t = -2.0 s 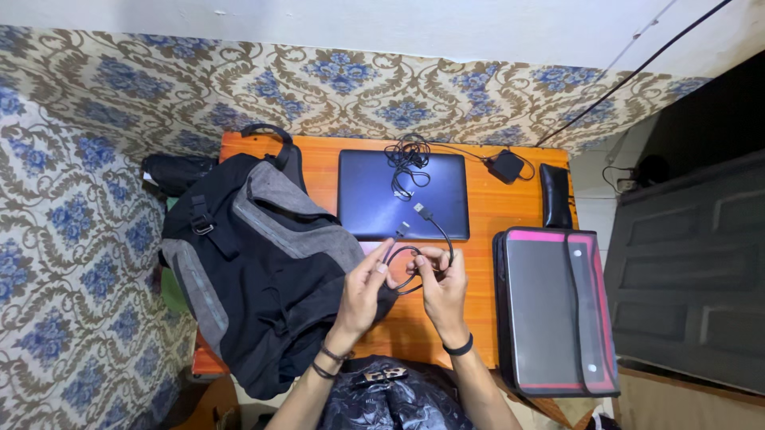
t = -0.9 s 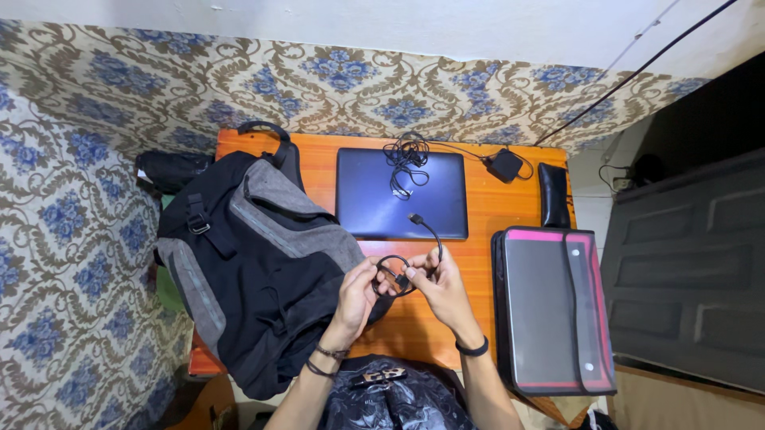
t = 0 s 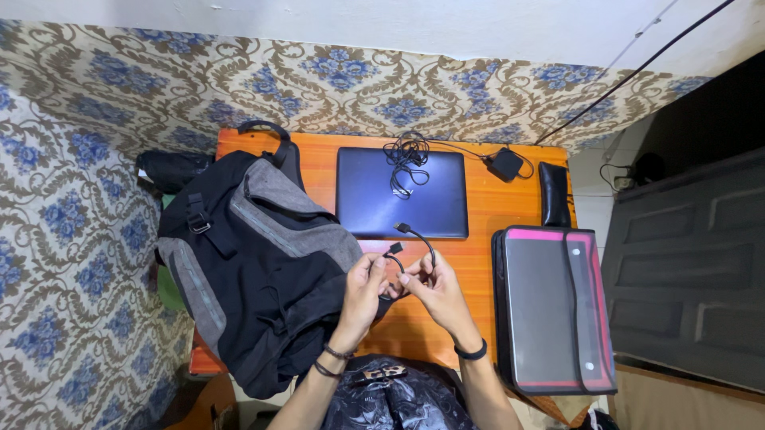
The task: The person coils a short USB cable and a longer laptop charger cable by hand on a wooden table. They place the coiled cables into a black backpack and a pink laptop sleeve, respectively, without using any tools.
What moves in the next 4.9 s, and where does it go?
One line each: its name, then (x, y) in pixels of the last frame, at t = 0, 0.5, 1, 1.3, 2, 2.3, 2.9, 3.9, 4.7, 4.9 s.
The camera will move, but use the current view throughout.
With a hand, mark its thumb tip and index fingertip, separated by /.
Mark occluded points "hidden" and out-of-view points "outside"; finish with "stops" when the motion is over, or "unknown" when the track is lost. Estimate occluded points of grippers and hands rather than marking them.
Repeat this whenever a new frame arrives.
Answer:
short black USB cable: (403, 264) (397, 276) (396, 273) (402, 275) (407, 281) (414, 285) (415, 283) (408, 287) (405, 279) (404, 282)
left hand: (380, 259)/(390, 265) (375, 255)/(381, 250) (374, 258)/(381, 252) (388, 268)/(391, 260) (398, 276)/(403, 271) (403, 285)/(409, 281) (386, 268)/(391, 273) (401, 275)/(406, 279) (393, 271)/(398, 265) (392, 279)/(389, 259)
right hand: (407, 276)/(427, 273) (445, 268)/(440, 243) (432, 284)/(422, 266) (413, 276)/(409, 265) (420, 269)/(404, 279) (427, 260)/(419, 267) (490, 249)/(481, 248) (420, 288)/(423, 280) (432, 268)/(409, 273) (425, 270)/(413, 281)

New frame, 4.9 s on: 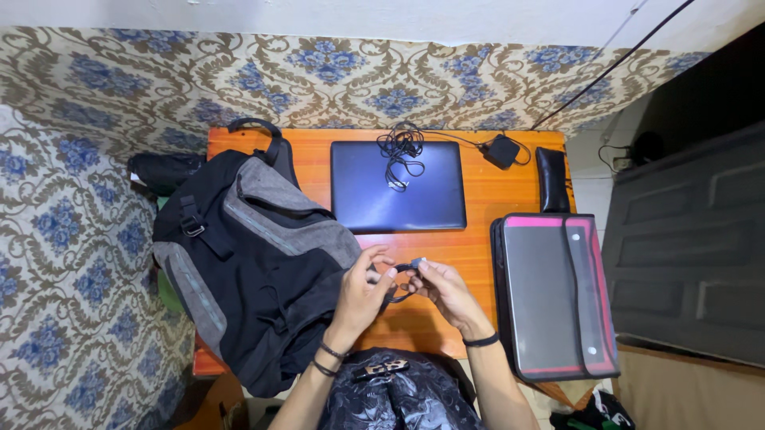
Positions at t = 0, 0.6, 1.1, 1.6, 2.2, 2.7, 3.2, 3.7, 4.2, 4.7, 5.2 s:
short black USB cable: (402, 276) (404, 281) (395, 284) (363, 274) (318, 236) (290, 210) hidden hidden hidden hidden hidden
black and grey backpack: (262, 263) (262, 263) (262, 263) (262, 263) (252, 265) (248, 256) (251, 257) (268, 254) (287, 254) stops
left hand: (390, 273)/(385, 253) (391, 284)/(387, 286) (387, 289)/(384, 283) (351, 273)/(348, 258) (265, 181)/(267, 178) (262, 184)/(263, 180) (256, 222)/(267, 213) (295, 234)/(285, 214) (472, 222)/(469, 195) (518, 221)/(510, 199) (498, 211)/(488, 193)
right hand: (423, 263)/(411, 274) (416, 271)/(418, 273) (406, 273)/(399, 270) (378, 265)/(373, 268) (337, 231)/(333, 232) (298, 200)/(294, 201) (285, 222)/(289, 215) (375, 227)/(371, 219) (553, 190)/(566, 178) (560, 175)/(576, 159) (531, 176)/(544, 153)

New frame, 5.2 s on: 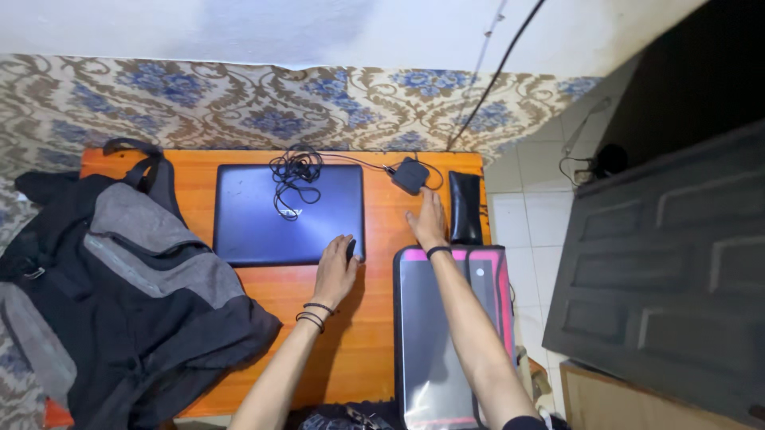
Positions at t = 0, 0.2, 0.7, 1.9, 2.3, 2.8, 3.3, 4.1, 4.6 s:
black laptop charger with cable: (410, 176) (412, 177) (407, 185) (353, 291) (363, 318) (368, 322) (346, 326) (298, 312) (324, 323)
left hand: (356, 256)/(348, 235) (342, 244)/(332, 222) (308, 215)/(288, 183) (303, 346)/(302, 329) (281, 310)/(279, 299) (291, 298)/(277, 284) (227, 295)/(235, 298) (225, 290)/(224, 301) (202, 287)/(205, 286)
right hand: (409, 213)/(423, 188) (410, 202)/(429, 167) (404, 203)/(417, 169) (331, 314)/(361, 295) (339, 335)/(376, 317) (340, 339)/(378, 324) (324, 344)/(362, 319) (282, 314)/(286, 312) (316, 310)/(316, 300)

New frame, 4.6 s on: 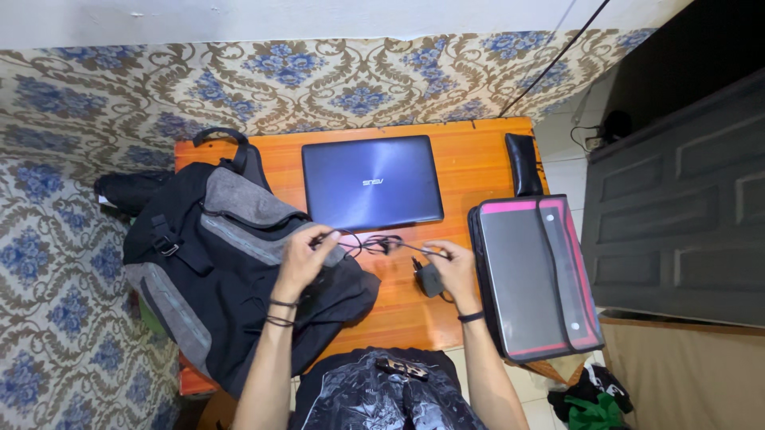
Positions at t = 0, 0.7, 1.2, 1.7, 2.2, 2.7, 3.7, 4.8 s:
black laptop charger with cable: (421, 272) (401, 264) (410, 260) (404, 253) (402, 250) (401, 252) (395, 259) (398, 261)
left hand: (336, 235)/(333, 237) (341, 251)/(326, 269) (359, 276)/(342, 277) (381, 237)/(382, 224) (378, 236)/(374, 227) (382, 246)/(387, 230) (361, 232)/(376, 235) (382, 257)/(387, 255)
right hand: (425, 254)/(423, 246) (394, 259)/(381, 261) (414, 236)/(420, 229) (407, 245)/(422, 229) (409, 252)/(412, 229) (405, 239)/(417, 240) (398, 246)/(396, 240) (407, 232)/(402, 236)

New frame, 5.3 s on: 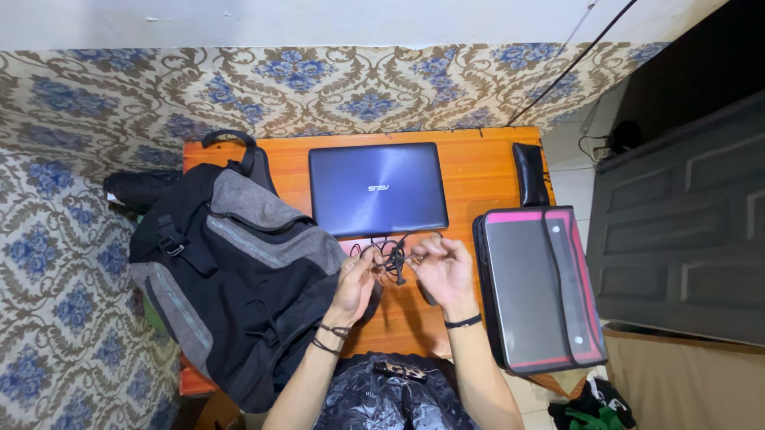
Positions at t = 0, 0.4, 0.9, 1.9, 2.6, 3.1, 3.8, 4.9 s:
black laptop charger with cable: (400, 263) (407, 264) (429, 276) (436, 282) (449, 282) (446, 282) (429, 269) (414, 258)
left hand: (368, 253)/(377, 261) (378, 250)/(383, 263) (414, 266)/(380, 236) (414, 262)/(411, 252) (399, 267)/(395, 238) (393, 286)/(407, 268) (316, 205)/(325, 207) (371, 246)/(374, 242)
right hand: (445, 237)/(445, 250) (440, 242)/(430, 244) (457, 261)/(460, 258) (459, 257)/(456, 251) (575, 248)/(568, 245) (675, 226)/(667, 218) (431, 273)/(443, 255) (397, 242)/(393, 240)

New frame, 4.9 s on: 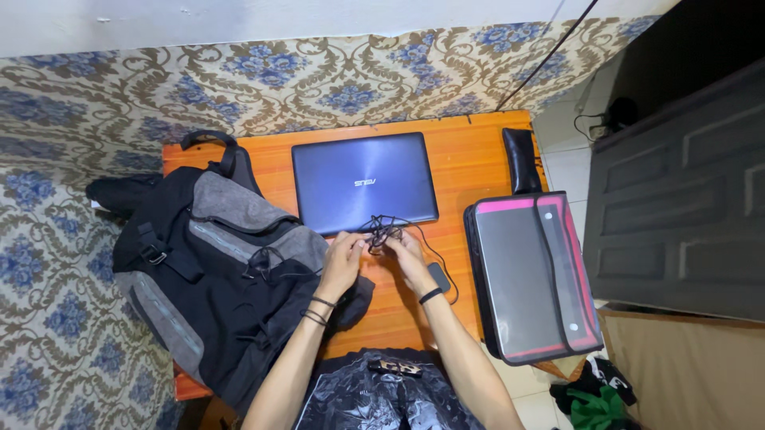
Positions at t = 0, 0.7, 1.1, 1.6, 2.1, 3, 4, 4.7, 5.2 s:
black laptop charger with cable: (404, 253) (410, 259) (419, 273) (410, 274) (371, 248) (399, 273) (393, 274) (390, 274) (399, 272)
left hand: (360, 243)/(363, 240) (369, 248)/(353, 258) (338, 226)/(339, 244) (306, 219)/(313, 230) (349, 230)/(351, 239) (358, 234)/(364, 236) (352, 233)/(369, 240) (327, 238)/(330, 259) (299, 255)/(289, 263)
right hand: (387, 238)/(383, 235) (412, 234)/(413, 232) (423, 269)/(418, 237) (438, 249)/(446, 235) (367, 254)/(361, 242) (412, 240)/(406, 257) (385, 255)/(376, 243) (446, 214)/(440, 217) (475, 206)/(470, 213)

